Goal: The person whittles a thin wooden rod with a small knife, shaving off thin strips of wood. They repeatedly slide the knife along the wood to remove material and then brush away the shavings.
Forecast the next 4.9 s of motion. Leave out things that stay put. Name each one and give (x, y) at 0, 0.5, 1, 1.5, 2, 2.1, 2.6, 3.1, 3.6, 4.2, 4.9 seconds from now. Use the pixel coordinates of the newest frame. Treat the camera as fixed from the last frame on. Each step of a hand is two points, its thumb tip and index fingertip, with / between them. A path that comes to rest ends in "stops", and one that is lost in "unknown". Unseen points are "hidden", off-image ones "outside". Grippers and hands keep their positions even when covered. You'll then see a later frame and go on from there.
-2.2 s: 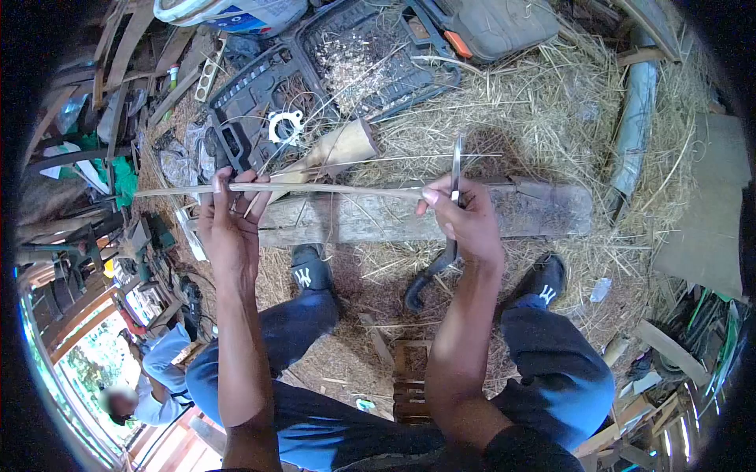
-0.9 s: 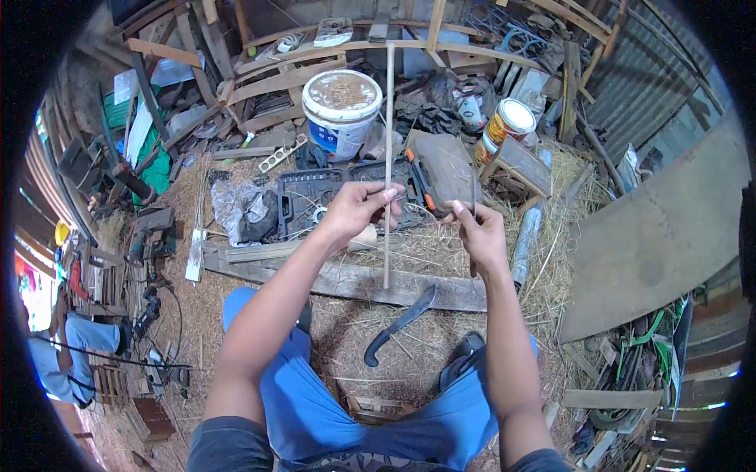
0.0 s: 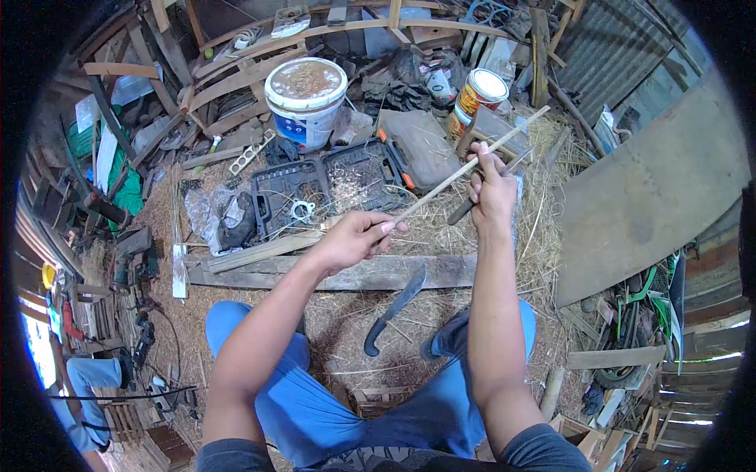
thin wooden rod: (449, 181) (410, 160) (395, 144) (388, 140) (381, 148) (383, 150) (385, 174) (389, 194) (371, 179) (392, 166) (402, 177)
small knife with dark handle: (487, 189) (441, 197) (385, 196) (372, 195) (389, 178) (390, 179) (430, 162) (480, 149) (438, 190) (377, 241) (372, 249)
left hand: (394, 221)/(405, 228) (364, 211)/(380, 220) (347, 204)/(366, 217) (335, 202)/(346, 225) (335, 202)/(343, 228) (336, 208)/(345, 230) (335, 223)/(339, 245) (323, 237)/(324, 260) (316, 237)/(320, 253) (342, 235)/(351, 244) (342, 243)/(351, 240)
right hand: (486, 142)/(472, 144) (427, 179)/(431, 161) (387, 200)/(385, 191) (380, 204)/(375, 196) (396, 194)/(389, 182) (401, 191)/(395, 181) (440, 168)/(438, 159) (481, 154)/(483, 151) (435, 175)/(430, 179) (369, 228)/(361, 240) (366, 242)/(355, 251)

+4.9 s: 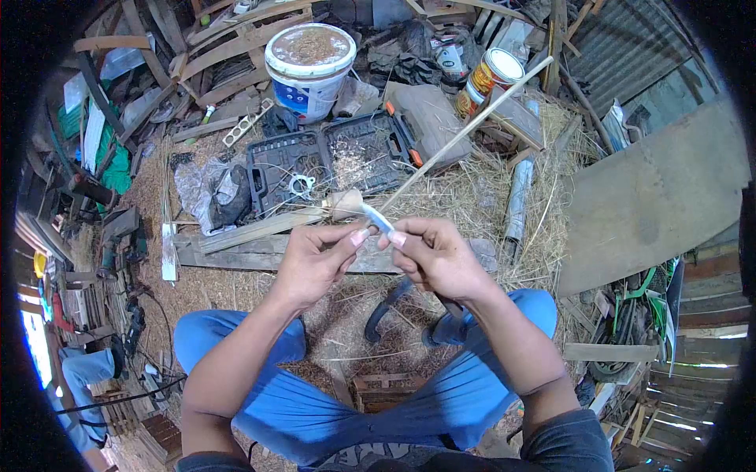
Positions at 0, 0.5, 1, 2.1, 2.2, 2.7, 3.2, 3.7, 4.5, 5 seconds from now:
thin wooden rod: (435, 158) (438, 166) (432, 191) (435, 184) (435, 183) (433, 184) (423, 200) (425, 212) (428, 195) (431, 196)
small knife with dark handle: (399, 242) (413, 237) (519, 182) (415, 251) (420, 245) (441, 228) (500, 193) (457, 205) (419, 243) (429, 242)
left hand: (361, 232)/(369, 228) (360, 236)/(370, 236) (343, 251)/(348, 249) (347, 246)/(351, 267) (347, 247)/(351, 269) (340, 244)/(342, 270) (331, 250)/(328, 274) (375, 248)/(383, 258) (374, 231)/(379, 251) (373, 234)/(374, 254)
right hand: (393, 233)/(378, 242) (405, 228)/(389, 241) (517, 171)/(501, 169) (404, 239)/(391, 253) (410, 232)/(397, 247) (433, 217)/(420, 230) (500, 177)/(485, 178) (455, 187)/(435, 179) (411, 236)/(400, 251) (423, 233)/(410, 249)

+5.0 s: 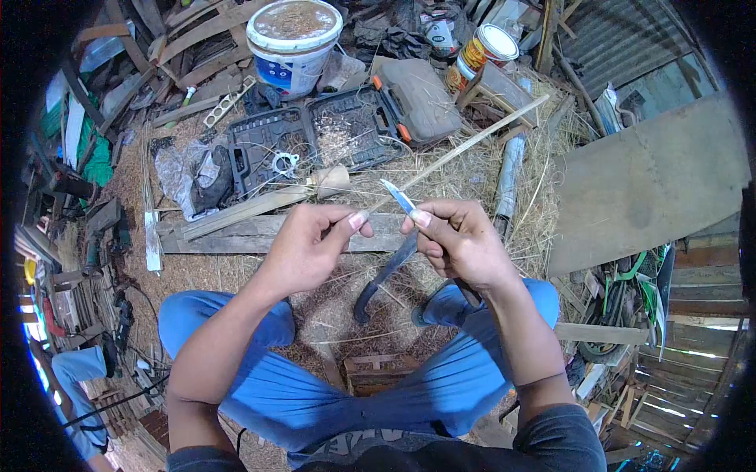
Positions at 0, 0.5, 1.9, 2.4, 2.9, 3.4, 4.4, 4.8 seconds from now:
thin wooden rod: (425, 172) (412, 188) (380, 165) (408, 184) (397, 191) (406, 199) (399, 184) (407, 184)
small knife with dark handle: (423, 222) (481, 185) (504, 193) (498, 190) (450, 207) (452, 212) (431, 215) (406, 232)
left hand: (362, 214)/(363, 236) (344, 232)/(345, 245) (298, 223)/(296, 236) (321, 225)/(316, 237) (355, 221)/(353, 221) (357, 225)/(352, 237) (367, 223)/(371, 219) (374, 225)/(384, 225)
right hand: (417, 213)/(403, 230) (476, 176)/(463, 184) (501, 177)/(485, 185) (501, 161)/(484, 145) (446, 184)/(430, 197) (448, 200)/(441, 224) (426, 205)/(415, 218) (400, 229)/(396, 244)

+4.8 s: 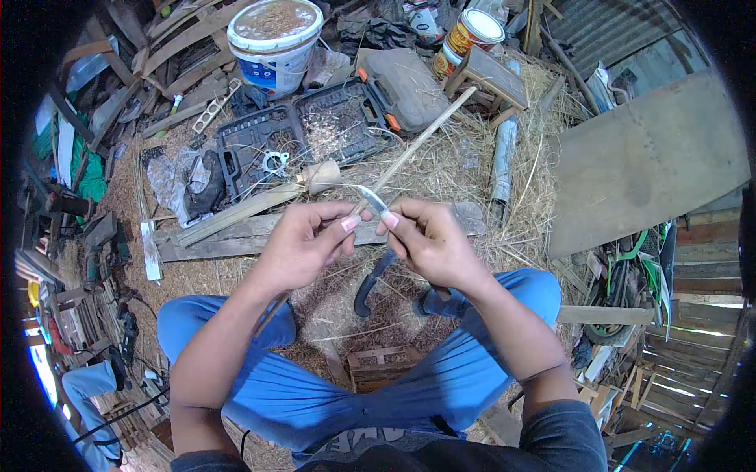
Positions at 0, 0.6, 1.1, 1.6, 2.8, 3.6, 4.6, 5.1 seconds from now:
thin wooden rod: (390, 172) (397, 174) (395, 184) (397, 196) (375, 181) (386, 171) (394, 148) (390, 159)
small knife with dark handle: (392, 222) (392, 227) (431, 193) (444, 190) (486, 176) (416, 159) (392, 193) (420, 166)
left hand: (358, 217)/(370, 216) (361, 216)/(367, 229) (363, 222)/(372, 227) (359, 234)/(369, 240) (330, 224)/(341, 227) (354, 201)/(368, 211) (367, 194)/(371, 210) (370, 196)/(380, 200)
right hand: (386, 218)/(383, 234) (383, 222)/(382, 242) (426, 185)/(418, 206) (435, 181)/(431, 200) (481, 164)/(470, 180) (411, 167)/(419, 154) (404, 205)/(388, 190) (424, 169)/(421, 160)

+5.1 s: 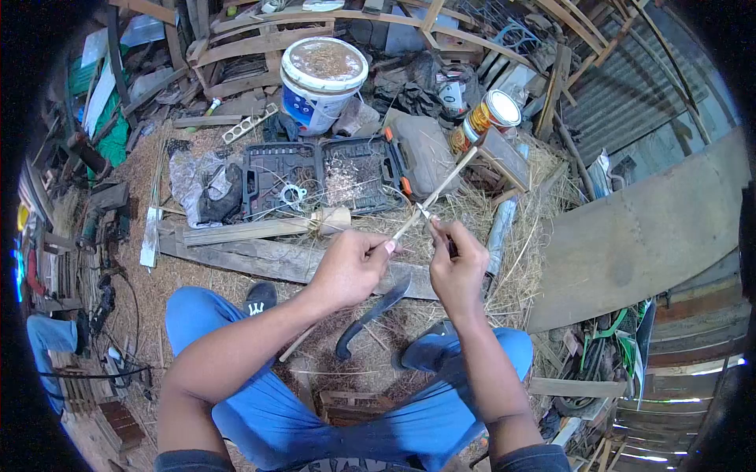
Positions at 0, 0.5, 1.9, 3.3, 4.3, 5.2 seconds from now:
thin wooden rod: (415, 217) (425, 239) (416, 228) (419, 241) (421, 243) (409, 230)
small knife with dark handle: (437, 228) (496, 203) (434, 239) (469, 217) (495, 219) (444, 238)
left hand: (393, 244)/(398, 250) (393, 260)/(398, 266) (386, 256)/(385, 262) (380, 274)/(378, 280) (379, 276)/(376, 277) (373, 267)/(368, 264)
right hand: (439, 231)/(439, 223) (491, 205)/(491, 201) (440, 248)/(435, 238) (477, 227)/(472, 220) (488, 228)/(487, 220) (445, 248)/(441, 240)

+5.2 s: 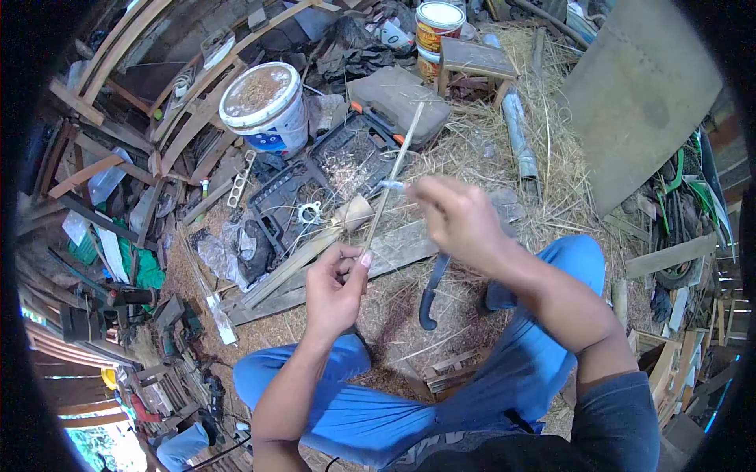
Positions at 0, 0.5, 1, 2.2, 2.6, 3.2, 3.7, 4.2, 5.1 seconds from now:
small knife with dark handle: (413, 191) (417, 179) (463, 127) (436, 149) (426, 164) (447, 126) (450, 131) (403, 185) (431, 150)
left hand: (367, 255)/(363, 255) (373, 254)/(370, 256) (364, 254)/(361, 257) (376, 258)/(367, 260) (377, 261)/(368, 261) (381, 248)/(374, 251) (358, 249)/(352, 251) (361, 244)/(363, 244) (364, 252)/(367, 252)
right hand: (422, 200)/(412, 194) (434, 187)/(426, 180) (467, 133)/(463, 125) (443, 161)/(435, 149) (441, 173)/(433, 165) (451, 130)/(448, 123) (451, 136)/(448, 130) (411, 186)/(402, 179) (442, 165)/(426, 151)

